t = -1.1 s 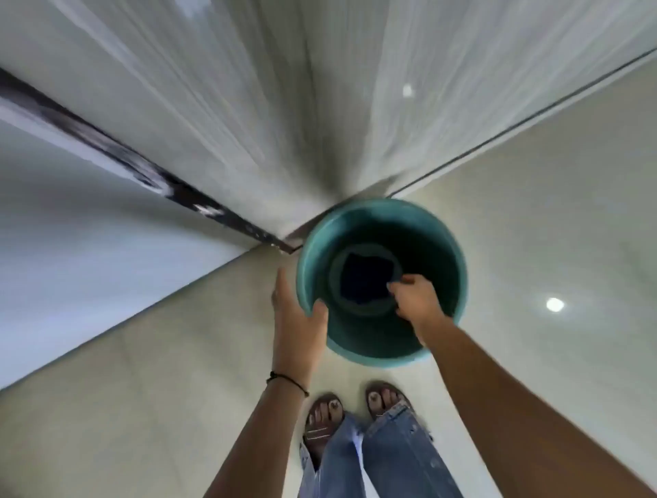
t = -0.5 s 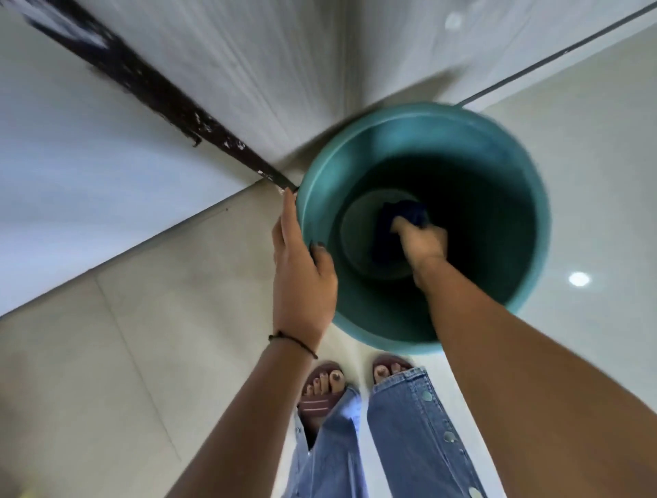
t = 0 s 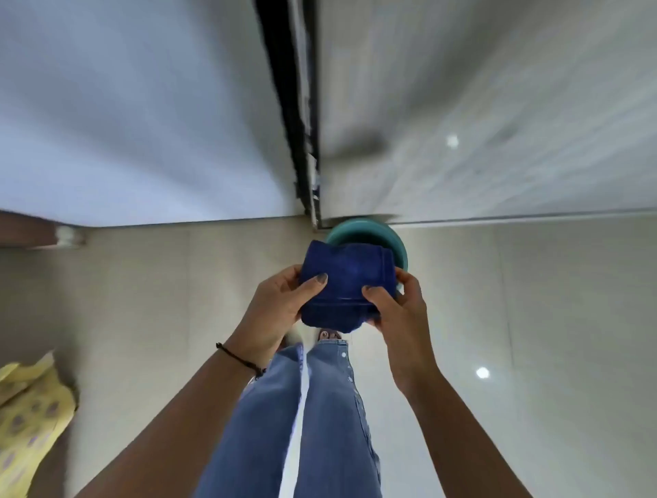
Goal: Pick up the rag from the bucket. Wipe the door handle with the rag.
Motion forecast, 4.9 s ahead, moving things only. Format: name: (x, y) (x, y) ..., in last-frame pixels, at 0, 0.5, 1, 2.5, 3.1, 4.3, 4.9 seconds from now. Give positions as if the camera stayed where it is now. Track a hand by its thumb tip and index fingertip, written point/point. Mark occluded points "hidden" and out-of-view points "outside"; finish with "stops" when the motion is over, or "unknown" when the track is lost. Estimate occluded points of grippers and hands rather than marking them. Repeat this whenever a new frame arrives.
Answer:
dark blue rag: (347, 284) outside hidden hidden hidden hidden hidden
left hand: (328, 282)/(329, 274) outside unknown
right hand: (367, 290)/(377, 265) outside unknown

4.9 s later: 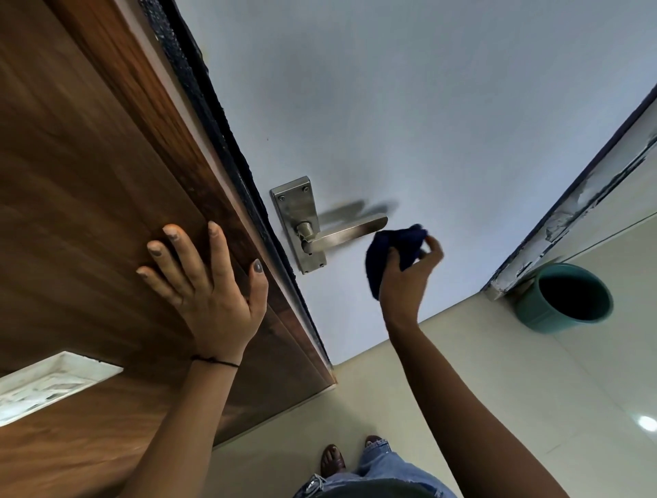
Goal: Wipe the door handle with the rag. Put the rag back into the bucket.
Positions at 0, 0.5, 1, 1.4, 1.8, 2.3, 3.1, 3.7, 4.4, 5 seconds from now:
dark blue rag: (389, 256) (341, 246) (315, 247) (316, 249) (351, 236) (317, 269) (368, 275) outside outside (560, 301)
left hand: (251, 256)/(204, 223) (262, 246)/(206, 208) (263, 248)/(206, 207) (265, 249)/(209, 207) (266, 248)/(209, 208) (265, 250)/(208, 208) (330, 252)/(286, 205) outside outside (548, 295)/(542, 298)
right hand: (395, 252)/(422, 234) (349, 253)/(353, 226) (329, 263)/(319, 230) (326, 263)/(319, 220) (370, 256)/(372, 201) (333, 269)/(322, 254) (375, 266)/(374, 248) outside outside (574, 298)/(573, 296)

